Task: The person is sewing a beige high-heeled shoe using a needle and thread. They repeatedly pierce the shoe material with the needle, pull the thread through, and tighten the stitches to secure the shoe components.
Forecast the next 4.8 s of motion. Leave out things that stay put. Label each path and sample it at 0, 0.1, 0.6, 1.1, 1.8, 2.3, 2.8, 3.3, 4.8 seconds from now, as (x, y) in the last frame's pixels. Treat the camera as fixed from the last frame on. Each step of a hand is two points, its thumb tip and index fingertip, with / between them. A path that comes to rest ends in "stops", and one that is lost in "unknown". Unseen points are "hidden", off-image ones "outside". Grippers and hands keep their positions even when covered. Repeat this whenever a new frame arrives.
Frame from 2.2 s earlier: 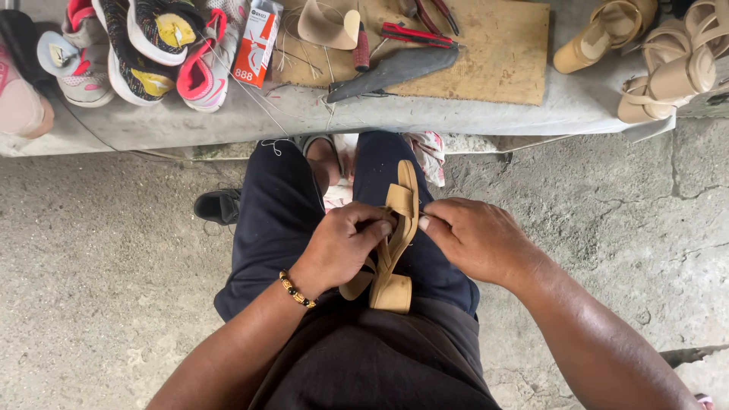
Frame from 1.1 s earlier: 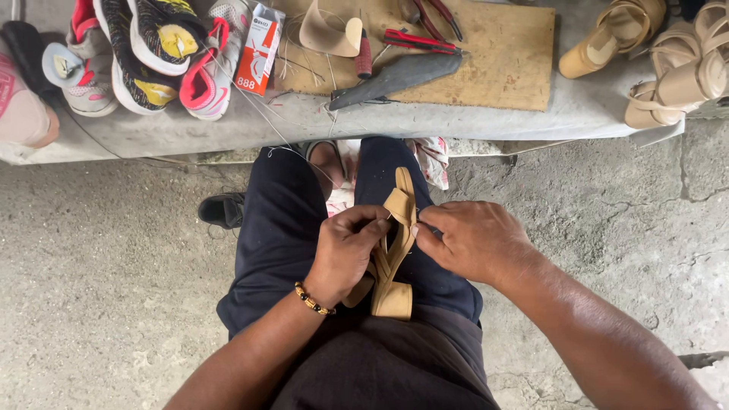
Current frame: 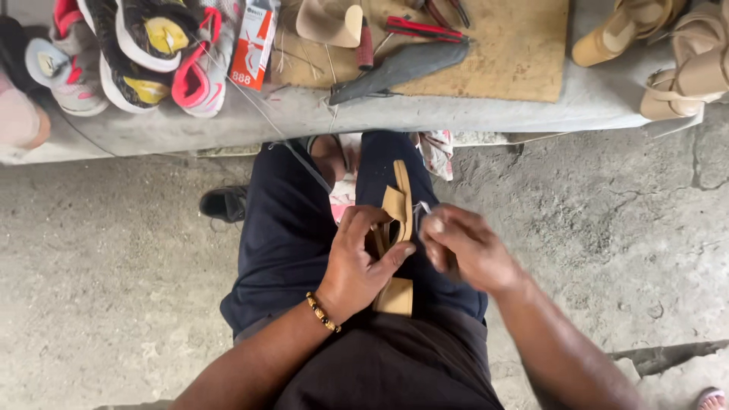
sewing awl needle: (426, 210) (426, 209) (428, 204) (426, 209) (421, 219) (422, 215) (422, 211) (423, 208) (420, 233)
white thread: (312, 171) (431, 206) (345, 202) (417, 226) (420, 232) (433, 198) (428, 207) (374, 216) (423, 197)
left hand: (412, 241)/(388, 216) (405, 243)/(381, 218) (304, 199)/(297, 209) (389, 235)/(374, 177) (391, 227)/(378, 182) (381, 229)/(374, 204) (375, 225)/(371, 208) (365, 228)/(358, 220) (395, 234)/(395, 200)
right hand: (429, 216)/(432, 251) (474, 207)/(468, 232) (392, 227)/(415, 223) (432, 219)/(422, 208) (435, 221)/(421, 215) (457, 225)/(449, 184) (431, 225)/(429, 204) (394, 229)/(427, 220) (446, 252)/(426, 229)

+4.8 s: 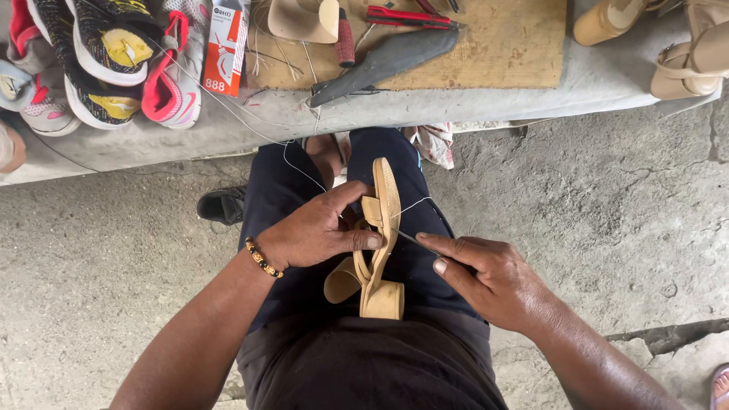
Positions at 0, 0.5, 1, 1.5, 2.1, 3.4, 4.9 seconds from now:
beige high-heeled sandal: (384, 241) (389, 238) (391, 221) (392, 247) (397, 247) (387, 243) (384, 244)
sewing awl needle: (415, 240) (420, 231) (418, 218) (430, 230) (426, 227) (478, 205) (420, 215)
white thread: (410, 206) (410, 206) (410, 206) (355, 213) (310, 170) (433, 213) (410, 210)
left hand: (388, 244)/(387, 206) (407, 245)/(395, 208) (411, 228)/(396, 176) (321, 207)/(329, 202) (387, 230)/(398, 225) (392, 247)/(381, 225) (381, 247)/(364, 188)
right hand: (442, 260)/(421, 236) (460, 242)/(427, 225) (449, 229)/(419, 214) (461, 233)/(430, 225) (425, 234)/(428, 227) (456, 211)/(453, 227) (436, 228)/(423, 215)

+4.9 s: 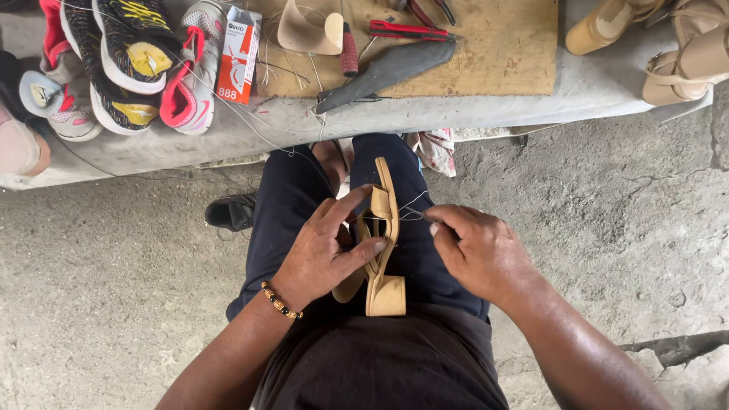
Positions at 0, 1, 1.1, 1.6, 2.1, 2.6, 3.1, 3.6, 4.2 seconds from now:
sewing awl needle: (419, 213) (491, 211) (426, 209) (420, 208) (411, 209) (418, 211) (456, 196) (404, 240) (407, 236)
white thread: (410, 208) (430, 207) (407, 212) (374, 222) (365, 223) (350, 216) (408, 219) (406, 205) (406, 205)
left hand: (382, 242)/(366, 187) (377, 242)/(367, 192) (378, 238)/(364, 194) (370, 232)/(366, 211) (353, 236)/(337, 229) (331, 227)/(315, 214) (364, 240)/(373, 230) (370, 242)/(370, 228) (377, 243)/(374, 232)
right hand: (435, 225)/(423, 213) (495, 236)/(482, 198) (420, 228)/(408, 193) (395, 234)/(421, 215) (383, 228)/(414, 223) (387, 232)/(406, 209) (458, 228)/(445, 209) (423, 258)/(406, 232) (434, 254)/(412, 235)

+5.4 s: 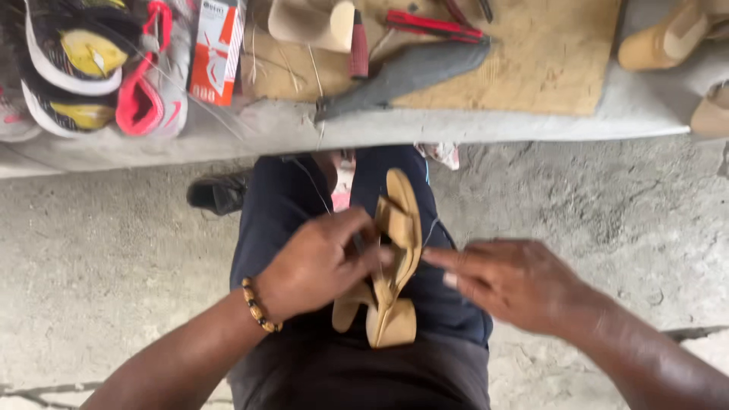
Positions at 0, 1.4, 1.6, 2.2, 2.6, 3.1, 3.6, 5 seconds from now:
beige high-heeled sandal: (399, 261) (401, 278) (399, 279) (389, 275) (387, 268) (379, 269) (383, 269) (384, 265)
white thread: (432, 230) (321, 199) (319, 200) (415, 242) (416, 242) (410, 240) (415, 252) (351, 256)
left hand: (391, 254)/(370, 244) (389, 255)/(397, 252) (386, 263)/(399, 252) (394, 276)/(376, 247) (370, 253)/(361, 250) (341, 248)/(332, 216) (364, 257)/(358, 218) (314, 252)/(305, 285)
right hand: (453, 280)/(421, 252) (429, 269)/(430, 258) (423, 268)/(427, 259) (421, 266)/(427, 293) (383, 268)/(415, 262) (422, 256)/(417, 248) (440, 263)/(429, 255) (380, 267)/(413, 263)

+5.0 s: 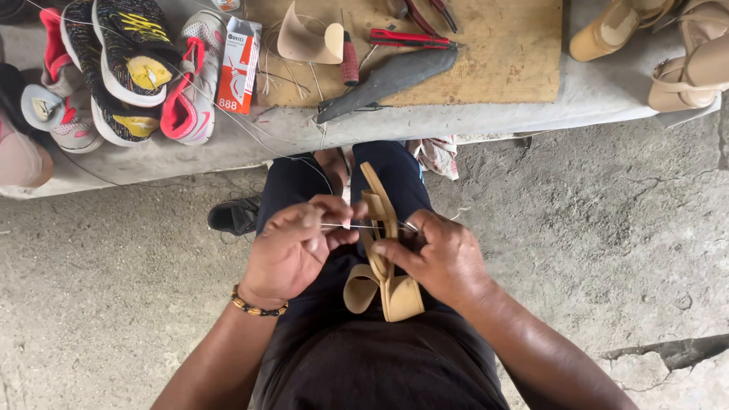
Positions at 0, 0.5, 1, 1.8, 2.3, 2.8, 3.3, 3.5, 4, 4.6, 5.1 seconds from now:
beige high-heeled sandal: (384, 244) (382, 244) (392, 244) (380, 245) (380, 245) (393, 246) (401, 238) (404, 242) (400, 250) stops
sewing awl needle: (411, 227) (403, 230) (404, 236) (407, 246) (406, 249) (417, 246) (422, 246) (422, 244) (422, 238) hidden hidden
white thread: (351, 225) (355, 234) (416, 209) (416, 209) (416, 209) (416, 209) (416, 209) (416, 209) (362, 232) (329, 189) (418, 224)
left hand: (318, 219)/(312, 249) (327, 239)/(315, 248) (380, 253)/(377, 230) (376, 251)/(378, 241) (375, 251)/(377, 243) (403, 254)/(389, 243) (407, 249)/(396, 239) (408, 253)/(399, 242) (330, 238)/(329, 240) (388, 252)/(400, 241) (381, 248)/(394, 242)
right hand: (380, 244)/(410, 240) (378, 243)/(409, 241) (447, 214)/(445, 201) (433, 264)/(413, 239) (433, 268)/(411, 245) (457, 256)/(426, 240) (465, 267)/(426, 240) (460, 270)/(423, 244) (454, 251)/(425, 232) (420, 247)/(434, 243) (416, 247)/(460, 252)

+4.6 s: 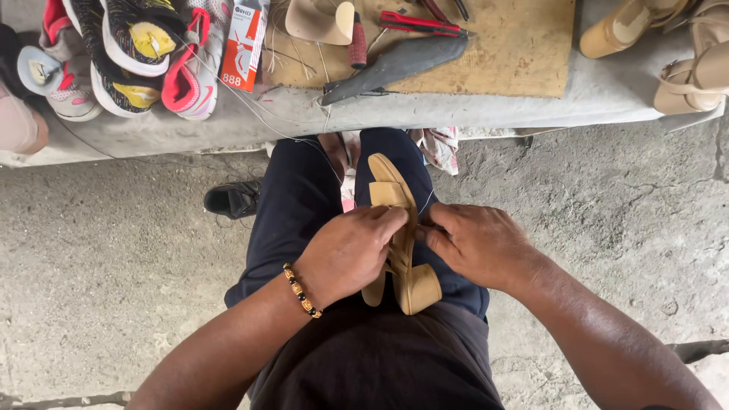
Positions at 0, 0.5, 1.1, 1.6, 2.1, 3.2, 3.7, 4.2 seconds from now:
beige high-heeled sandal: (401, 237) (397, 237) (354, 254) stops
sewing awl needle: hidden hidden (415, 213) (390, 242) (382, 238) stops
white thread: (333, 171) (420, 210) (385, 214) (330, 228) (315, 220) (368, 225) stops
left hand: (388, 238)/(401, 228) (382, 233)/(395, 227) (349, 253)/(344, 196) (303, 223)/(290, 235) (299, 224)/(289, 204) (354, 250)/(347, 216) stops
right hand: (421, 235)/(435, 231) (416, 235)/(460, 242) (420, 225)/(405, 240) (360, 287)/(380, 257) (381, 252)/(374, 240) (367, 260)/(394, 254) (399, 242)/(389, 231) (397, 241)/(387, 234)

